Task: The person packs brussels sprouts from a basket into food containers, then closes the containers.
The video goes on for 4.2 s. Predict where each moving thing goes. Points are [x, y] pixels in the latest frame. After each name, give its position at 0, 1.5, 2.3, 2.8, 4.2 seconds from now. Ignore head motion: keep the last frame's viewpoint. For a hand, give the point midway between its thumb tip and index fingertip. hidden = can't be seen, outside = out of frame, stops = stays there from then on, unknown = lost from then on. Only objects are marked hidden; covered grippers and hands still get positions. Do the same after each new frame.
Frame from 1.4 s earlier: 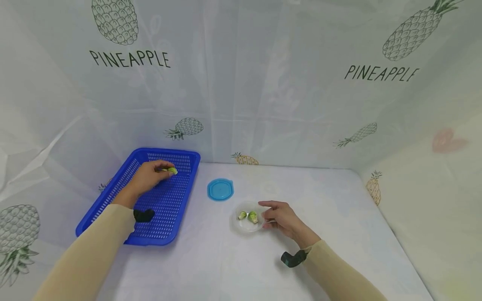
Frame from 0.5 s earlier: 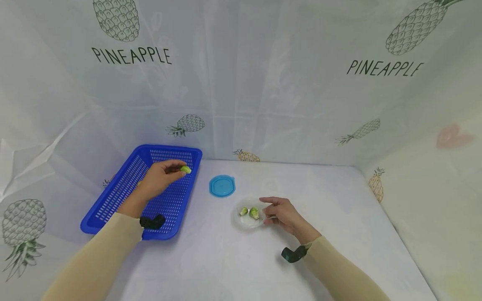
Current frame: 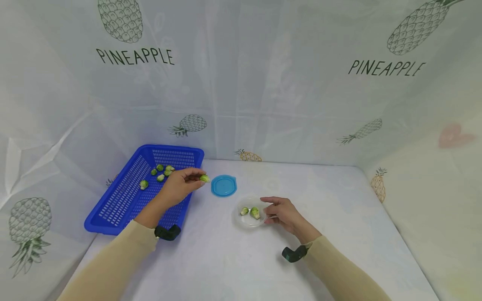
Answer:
brussels sprout: [205, 179] [245, 205] [246, 210] [245, 212] [254, 222]
left hand: [204, 180] [248, 208] [247, 214] stops

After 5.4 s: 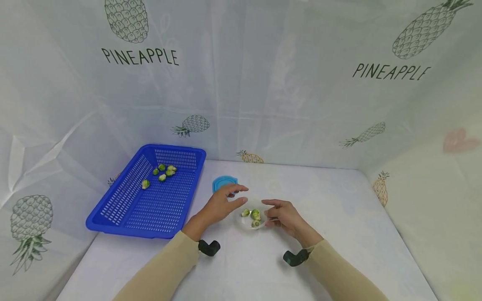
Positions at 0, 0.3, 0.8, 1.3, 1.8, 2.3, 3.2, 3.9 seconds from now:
left hand: [249, 196] [242, 183] [203, 153] [172, 148] [166, 159] [161, 172] [164, 182] [166, 183]

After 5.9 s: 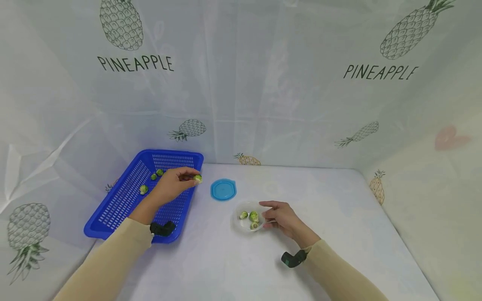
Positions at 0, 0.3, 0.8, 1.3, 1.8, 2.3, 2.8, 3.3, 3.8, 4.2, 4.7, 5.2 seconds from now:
brussels sprout: [197, 178] [209, 184] [226, 198] [237, 207] [242, 213] [244, 215] [244, 217] [246, 221] [242, 222] stops
left hand: [198, 180] [210, 187] [228, 201] [238, 210] [245, 216] [246, 219] [246, 219] [244, 219] [245, 218] [246, 213] [237, 191] [192, 161]

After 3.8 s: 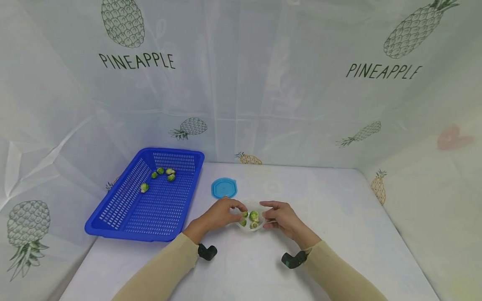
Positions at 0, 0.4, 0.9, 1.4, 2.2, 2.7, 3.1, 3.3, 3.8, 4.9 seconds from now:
left hand: [246, 218] [247, 212] [238, 190] [193, 159] [169, 160] [167, 163] [168, 167] [168, 170] [168, 174] [178, 179]

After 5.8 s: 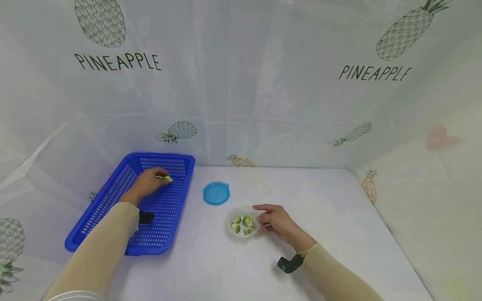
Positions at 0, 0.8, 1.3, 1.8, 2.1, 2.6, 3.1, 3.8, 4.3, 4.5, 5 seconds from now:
brussels sprout: [168, 179] [172, 175] [173, 174] [183, 178] [191, 181] [207, 187] [221, 198] [233, 208] [238, 215] [239, 217] [242, 221]
left hand: [166, 180] [171, 176] [171, 175] [181, 178] [190, 181] [206, 188] [221, 199] [235, 210] [240, 217] [242, 220] [242, 223]

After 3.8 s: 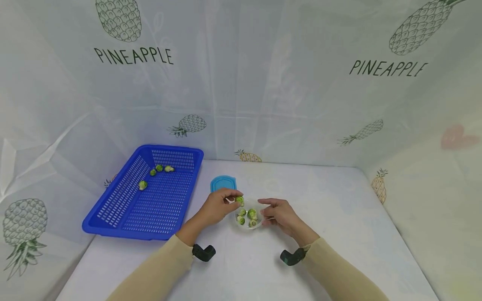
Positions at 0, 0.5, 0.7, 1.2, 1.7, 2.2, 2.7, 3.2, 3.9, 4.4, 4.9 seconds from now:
brussels sprout: [240, 201] [244, 208] [246, 211] [248, 214] [249, 217] stops
left hand: [242, 203] [247, 210] [248, 213] [248, 216] [247, 216] [247, 215] [244, 208] [241, 200] [225, 182] [184, 157] [160, 159]

